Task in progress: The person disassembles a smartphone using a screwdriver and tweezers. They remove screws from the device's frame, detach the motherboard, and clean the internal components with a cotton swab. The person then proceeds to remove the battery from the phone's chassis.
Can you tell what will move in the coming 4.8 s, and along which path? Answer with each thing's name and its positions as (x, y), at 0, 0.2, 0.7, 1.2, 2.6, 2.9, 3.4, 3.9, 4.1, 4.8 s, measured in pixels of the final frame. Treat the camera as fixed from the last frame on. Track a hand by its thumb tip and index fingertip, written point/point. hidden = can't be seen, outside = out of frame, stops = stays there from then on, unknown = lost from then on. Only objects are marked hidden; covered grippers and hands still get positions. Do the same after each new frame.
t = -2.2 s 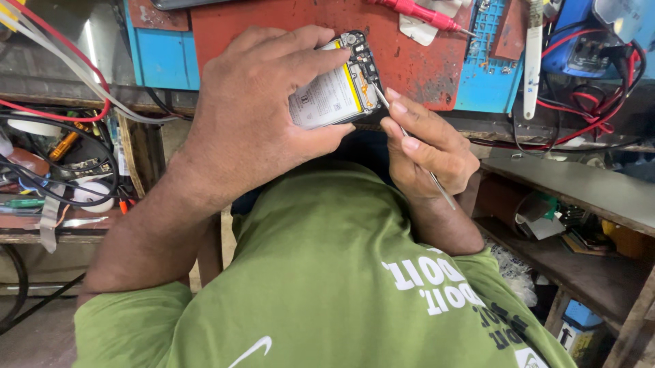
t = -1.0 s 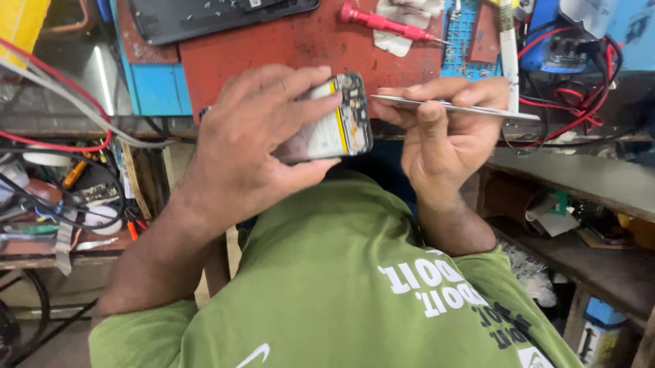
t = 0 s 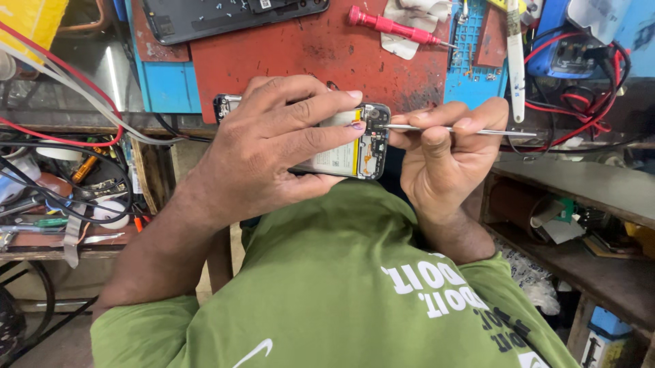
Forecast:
opened smartphone chassis with battery: (302, 137) (303, 138) (302, 141) (300, 138) (298, 56) (301, 61) (294, 65) (293, 66) (294, 69) (299, 71)
metal tweezers: (457, 130) (459, 135) (467, 140) (484, 138) (437, 124) (430, 118) (457, 103) (445, 131) (437, 138) (432, 112)
small black circuit board: (377, 145) (376, 148) (376, 152) (370, 166) (332, 127) (335, 131) (334, 133) (333, 136) (339, 136) (333, 138)
left hand: (329, 175)/(356, 128) (327, 181)/(355, 132) (323, 186)/(355, 139) (318, 191)/(353, 156) (330, 136)/(243, 24) (339, 138)/(246, 29) (335, 119)/(247, 28) (332, 126)/(254, 37) (333, 125)/(255, 36) (327, 117)/(260, 34)
right hand: (436, 131)/(460, 126) (438, 134)/(460, 130) (443, 140)/(472, 132) (452, 133)/(480, 116) (400, 125)/(428, 115) (390, 118)/(416, 112) (419, 107)/(449, 92) (400, 130)/(440, 115) (391, 133)/(432, 122) (398, 117)/(432, 105)

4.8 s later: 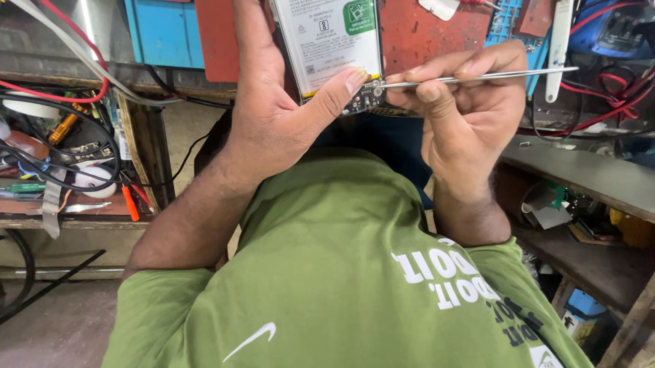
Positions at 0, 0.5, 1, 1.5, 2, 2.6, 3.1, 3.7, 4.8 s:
opened smartphone chassis with battery: (324, 18) (327, 18) (330, 23) (340, 23) (344, 28) outside (277, 4) (337, 32) (342, 45)
metal tweezers: (476, 78) (472, 80) (469, 90) (476, 99) (472, 106) (451, 64) (433, 26) stops
yellow utility knife: hidden hidden hidden hidden hidden hidden hidden (546, 105) (396, 132)
small black circuit board: (358, 103) (360, 105) (358, 108) (361, 105) (363, 110) (351, 94) (340, 94) (342, 133) (341, 135)
left hand: (354, 77)/outside (357, 78)/outside (354, 82)/outside (360, 82)/outside (361, 84)/(307, 2) (338, 71)/outside (327, 67)/outside (341, 111)/outside (348, 110)/(322, 24)
right hand: (432, 83)/(473, 71) (431, 83)/(470, 69) (426, 91)/(468, 80) (414, 95)/(467, 90) (408, 98)/(460, 88) (476, 49)/(494, 20) outside (534, 91)/(540, 71) (393, 146)/(361, 127)

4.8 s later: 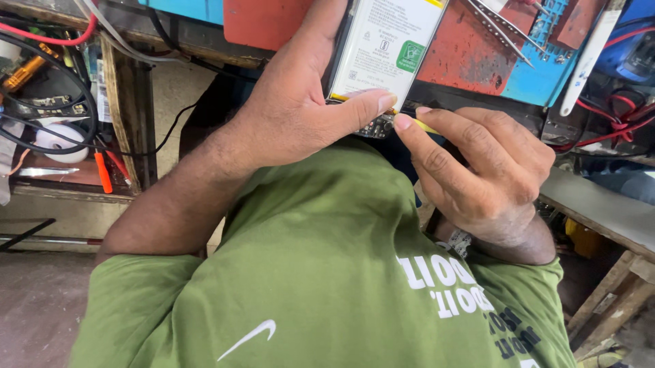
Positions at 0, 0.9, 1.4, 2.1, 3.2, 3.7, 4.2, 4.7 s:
opened smartphone chassis with battery: (394, 26) (399, 29) (398, 24) (384, 18) (379, 10) outside outside (329, 42)
yellow utility knife: (435, 131) (442, 128) (461, 125) (456, 156) (487, 160) (447, 141) (573, 34) (523, 142)
small black circuit board: (375, 127) (377, 129) (380, 124) (384, 121) (392, 120) (365, 108) outside outside
left hand: (386, 100)/outside (389, 101)/(383, 4) (390, 99)/outside (387, 97)/outside (382, 87)/outside (352, 81)/outside (326, 101)/outside (325, 99)/(324, 69)
right hand: (425, 145)/(400, 121) (441, 148)/(398, 117) (434, 128)/(409, 113) (390, 144)/(412, 122) (404, 136)/(443, 140) (410, 114)/(393, 83) (500, 11)/outside (367, 140)/(387, 110)

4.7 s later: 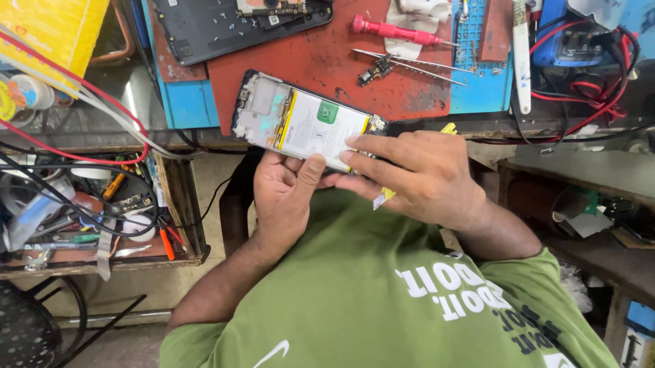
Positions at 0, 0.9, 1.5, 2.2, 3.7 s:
opened smartphone chassis with battery: (307, 123) (299, 99) stops
yellow utility knife: (418, 164) (473, 64) outside stops
small black circuit board: (375, 71) (374, 65) (368, 91) (375, 91) (357, 96)
left hand: (316, 160)/(313, 139) (360, 71)/(353, 67) (391, 94)/(392, 65) (378, 99)/(383, 84) (355, 120)/(338, 96)
right hand: (348, 183)/(351, 159) (438, 53)/(434, 29) (394, 90)/(405, 74) (396, 93)/(408, 91) (377, 104)/(385, 77)

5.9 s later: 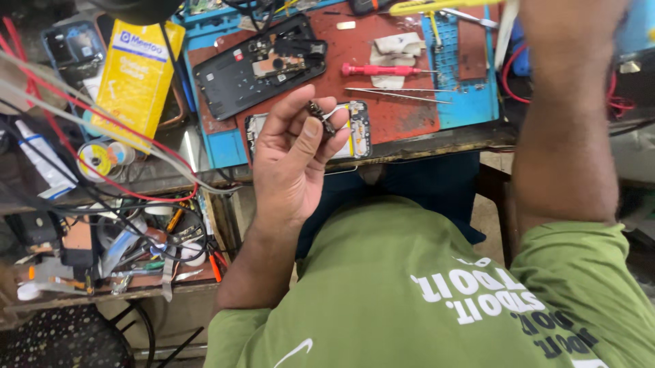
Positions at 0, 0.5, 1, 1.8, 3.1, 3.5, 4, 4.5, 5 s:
small black circuit board: (321, 118) (343, 125) (348, 123) (356, 120) (353, 118) (373, 142) (355, 133) (348, 135) (335, 136)
white toothbrush: hidden (424, 106) (412, 116) (423, 106) (412, 124) (433, 131) (434, 152) (458, 107) (431, 124)
left hand: (313, 125)/(308, 93) (339, 137)/(332, 100) (366, 158)/(359, 118) (357, 147)/(344, 107) (359, 150)/(338, 115) (370, 168)/(358, 132) (345, 143)/(348, 129) (329, 140)/(336, 128) (329, 142)/(325, 127)

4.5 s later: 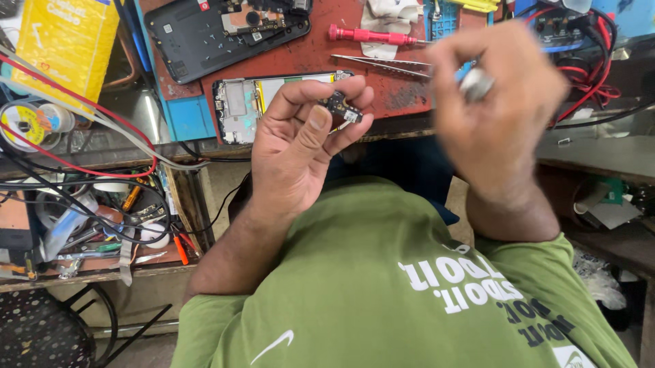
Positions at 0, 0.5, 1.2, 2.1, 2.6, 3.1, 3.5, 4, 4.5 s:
small black circuit board: (341, 108) (325, 109) (349, 120) (345, 114) (339, 117) (336, 138) (316, 121) (304, 116) (294, 115)
white toothbrush: (471, 82) (445, 100) (413, 130) (446, 138) (459, 190) (419, 168) (381, 155) (385, 146) (381, 149)
left hand: (319, 113)/(328, 98) (318, 115)/(314, 97) (347, 137)/(342, 84) (343, 127)/(334, 105) (328, 126)/(332, 96) (327, 148)/(328, 116) (311, 142)/(306, 111) (308, 138)/(295, 112) (306, 140)/(290, 116)
right hand: (441, 55)/(458, 56) (406, 92)/(409, 68) (394, 130)/(384, 130) (377, 132)/(390, 105) (392, 183)/(404, 139) (407, 172)/(401, 143) (378, 171)/(355, 140) (380, 162)/(362, 132) (378, 162)/(358, 131)

